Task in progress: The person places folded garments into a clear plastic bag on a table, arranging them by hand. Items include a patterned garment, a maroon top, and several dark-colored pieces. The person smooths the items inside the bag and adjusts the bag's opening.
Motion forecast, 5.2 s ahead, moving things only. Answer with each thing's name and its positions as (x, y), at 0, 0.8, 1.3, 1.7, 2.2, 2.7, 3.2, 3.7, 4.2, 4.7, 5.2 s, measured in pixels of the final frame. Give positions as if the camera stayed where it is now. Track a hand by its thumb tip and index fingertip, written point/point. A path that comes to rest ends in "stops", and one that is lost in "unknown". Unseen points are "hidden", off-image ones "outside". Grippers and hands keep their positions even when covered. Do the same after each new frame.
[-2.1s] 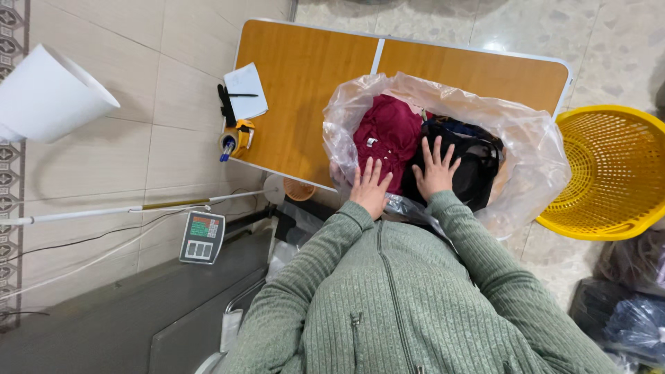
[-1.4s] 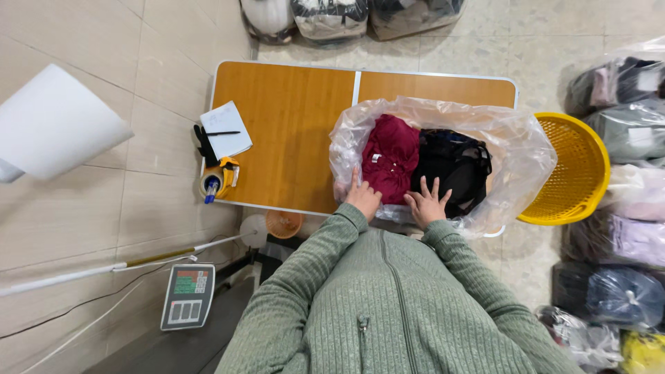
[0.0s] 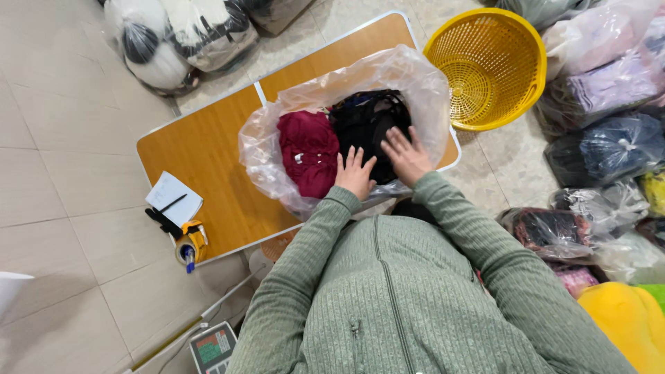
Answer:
clear plastic bag of clothes: (346, 133) (332, 156) (335, 154) (335, 154) (335, 154) (335, 154) (335, 154) (335, 154) (335, 154) (335, 154) (341, 168)
maroon garment: (309, 152) (309, 152) (309, 152) (309, 152) (300, 177) (300, 174) (306, 173) (298, 168) (306, 164) (311, 173) (311, 173)
black garment: (372, 133) (360, 152) (369, 157) (365, 160) (372, 156) (366, 155) (366, 150) (366, 148) (378, 151) (375, 159) (375, 159)
left hand: (374, 184)/(374, 157) (384, 184)/(380, 147) (374, 156)/(354, 127) (369, 165)/(359, 141) (318, 173)/(308, 149) (320, 177)/(292, 159) (297, 166)/(271, 170) (331, 173)/(306, 150) (330, 172)/(331, 147) (311, 173)/(285, 154) (264, 184)/(259, 189)
right hand: (397, 159)/(386, 142) (407, 190)/(411, 185) (384, 141)/(386, 112) (377, 146)/(374, 116) (371, 189)/(360, 161) (339, 183)/(335, 150) (303, 169)/(297, 134) (339, 176)/(333, 138) (379, 192)/(364, 152) (384, 159)/(391, 113) (423, 133)/(436, 102)

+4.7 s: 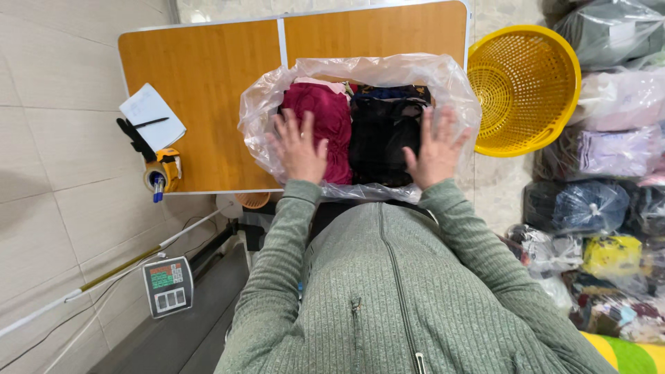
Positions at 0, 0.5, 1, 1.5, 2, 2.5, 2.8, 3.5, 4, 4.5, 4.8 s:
clear plastic bag of clothes: (359, 125) (354, 144) (331, 157) (276, 143) (265, 144) (287, 106) stops
maroon garment: (317, 130) (317, 130) (314, 148) (256, 135) (227, 136) (264, 110) stops
black garment: (387, 139) (387, 139) (385, 156) (329, 148) (298, 147) (345, 127) stops
left hand: (326, 141)/(306, 112) (268, 134)/(259, 137) (220, 138)/(221, 137) (155, 116)/(158, 113) (158, 121)/(137, 120) (254, 130)/(204, 111) (311, 150)/(275, 121) (311, 149)/(275, 119) (315, 159)/(277, 133) (296, 165)/(251, 149) (297, 168)/(251, 152)
right hand: (404, 152)/(432, 110) (447, 138)/(472, 112) (432, 143)/(429, 132) (379, 134)/(375, 120) (358, 141)/(372, 110) (336, 147)/(357, 107) (319, 167)/(326, 129) (316, 170)/(319, 132) (333, 166)/(342, 128) (342, 175)/(352, 138) (351, 176)/(363, 139)

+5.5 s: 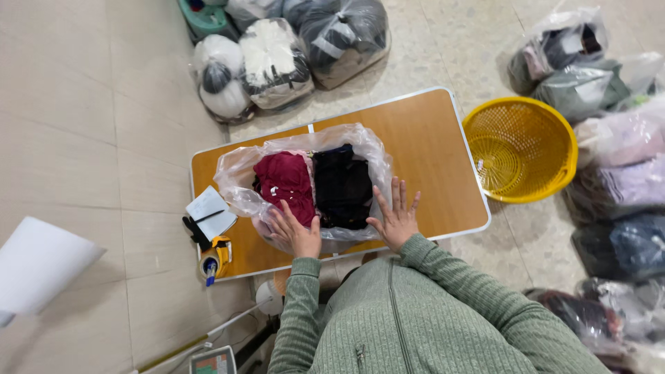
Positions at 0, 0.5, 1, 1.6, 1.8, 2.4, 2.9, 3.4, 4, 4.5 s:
left hand: (318, 218)/(281, 201) (329, 206)/(307, 186) (340, 197)/(317, 172) (381, 205)/(357, 174) (425, 206)/(400, 176) (547, 206)/(541, 171) (559, 185)/(546, 156) (565, 149)/(545, 125) (524, 149)/(498, 132) (542, 128)/(517, 111)
right hand: (368, 220)/(378, 187) (369, 226)/(384, 197) (385, 226)/(406, 200) (409, 224)/(433, 197) (443, 218)/(468, 190) (560, 226)/(598, 205) (582, 205)/(614, 182) (580, 163)/(601, 130) (562, 146)/(575, 113) (584, 117)/(601, 87)

